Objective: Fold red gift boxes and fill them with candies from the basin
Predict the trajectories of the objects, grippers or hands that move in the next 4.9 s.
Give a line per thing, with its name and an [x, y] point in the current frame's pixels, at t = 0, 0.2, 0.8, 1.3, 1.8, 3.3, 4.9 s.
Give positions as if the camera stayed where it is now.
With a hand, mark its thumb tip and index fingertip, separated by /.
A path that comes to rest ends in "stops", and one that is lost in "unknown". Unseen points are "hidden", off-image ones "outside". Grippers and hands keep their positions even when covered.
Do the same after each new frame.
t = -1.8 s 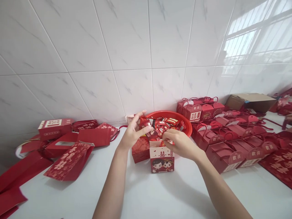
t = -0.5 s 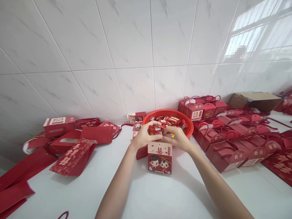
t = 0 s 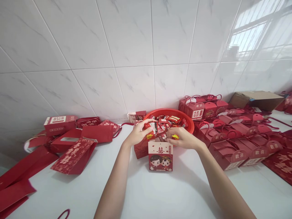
red and yellow snack packet: [149, 131] [148, 131] [157, 130] [170, 128] [170, 128] hidden hidden
small dark and white candy: hidden hidden [162, 126] [171, 118] [166, 125] hidden hidden
left hand: [154, 126]/[156, 121] [153, 126]/[155, 122] [158, 129]/[154, 124] [162, 141]/[160, 143] [164, 141]/[165, 140] [157, 142]/[165, 137] [159, 135]/[159, 133]
right hand: [168, 139]/[173, 143] [167, 137]/[171, 141] [163, 130]/[164, 128] [174, 121]/[177, 121] [170, 126]/[172, 124] [169, 141]/[168, 136] unknown

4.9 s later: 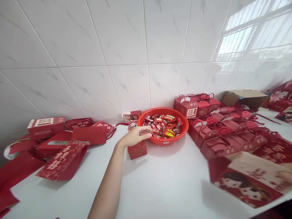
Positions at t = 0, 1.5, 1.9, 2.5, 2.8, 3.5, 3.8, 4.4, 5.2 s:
red gift box with oval window: [90, 135] hidden [90, 135] [154, 174] [155, 169] [155, 173] stops

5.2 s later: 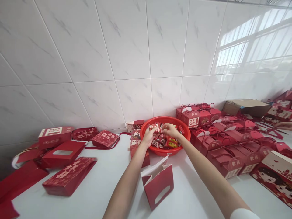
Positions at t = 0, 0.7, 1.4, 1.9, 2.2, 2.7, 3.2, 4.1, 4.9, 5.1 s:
red gift box with oval window: [158, 184] [158, 184] [158, 184] [158, 184] [158, 184] [158, 184] [158, 184] [164, 171] stops
handful of red and white candies: [154, 127] [153, 127] [150, 126] [149, 126] [141, 132] [149, 147] [146, 154] [156, 154] stops
red-orange wrapped candy: hidden hidden hidden [166, 127] [160, 143] [166, 152] [160, 161] hidden hidden hidden
left hand: [161, 126]/[158, 127] [161, 127]/[157, 126] [157, 125]/[153, 125] [157, 126]/[153, 125] [150, 132]/[146, 132] [158, 154]/[156, 145] [155, 166]/[158, 153] [161, 157]/[165, 149] [159, 158]/[167, 151] [157, 158]/[165, 151]
right hand: [160, 130]/[160, 130] [162, 126]/[161, 124] [166, 134]/[166, 132] [165, 129]/[165, 126] [164, 148]/[161, 141] [170, 154]/[166, 150] [167, 158]/[158, 161] [170, 150]/[171, 155] [171, 150]/[173, 155] [169, 150]/[173, 155]

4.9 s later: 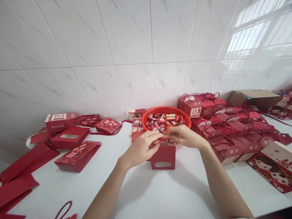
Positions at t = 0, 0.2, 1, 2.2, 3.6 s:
red gift box with oval window: [163, 156] [162, 156] [162, 156] [172, 150] [172, 150]
left hand: [158, 143]/[166, 138] [156, 143]/[164, 138] [160, 141]/[160, 135] [150, 144]/[153, 147] [163, 139]/[166, 132]
right hand: [170, 136]/[172, 141] [168, 136]/[171, 141] [169, 137]/[172, 140] [180, 131]/[178, 135] [175, 139]/[178, 139]

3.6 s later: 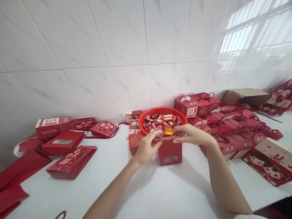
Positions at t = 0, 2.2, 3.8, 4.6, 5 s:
red gift box with oval window: [170, 151] [261, 152] stops
red floral gift box with gold characters: [72, 161] [72, 161] [95, 139] [169, 162] [168, 162]
left hand: [160, 140]/[163, 133] [164, 164]/[168, 166] [107, 132]/[94, 121] [162, 145]/[163, 151] [160, 142]/[158, 151]

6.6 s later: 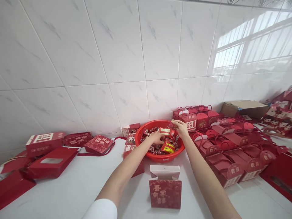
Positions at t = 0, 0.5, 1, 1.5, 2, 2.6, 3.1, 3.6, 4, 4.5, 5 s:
red snack packet with gold print: hidden hidden hidden [165, 129] [164, 129] [165, 126] [165, 126] [169, 128] [169, 124] [166, 127] [171, 157]
small dark red candy: [172, 126] [177, 125] [178, 126] [176, 127] hidden hidden hidden hidden hidden hidden hidden
left hand: [164, 144]/[164, 140] [166, 144]/[169, 136] [165, 139]/[164, 138] [165, 126]/[164, 127] [162, 129]/[164, 123] [165, 129]/[166, 125] [168, 129]/[169, 125] [168, 133]/[173, 127] [167, 123]/[167, 119] [159, 133]/[158, 130] [165, 175]/[167, 168]
right hand: [170, 121]/[172, 121] [175, 119]/[177, 121] [177, 119]/[177, 122] [173, 123]/[173, 124] [170, 126]/[171, 126] [168, 126]/[171, 128] [168, 126]/[168, 126] [169, 128]/[171, 124] [170, 125]/[172, 120] [170, 125]/[171, 122] [173, 155]/[167, 147]

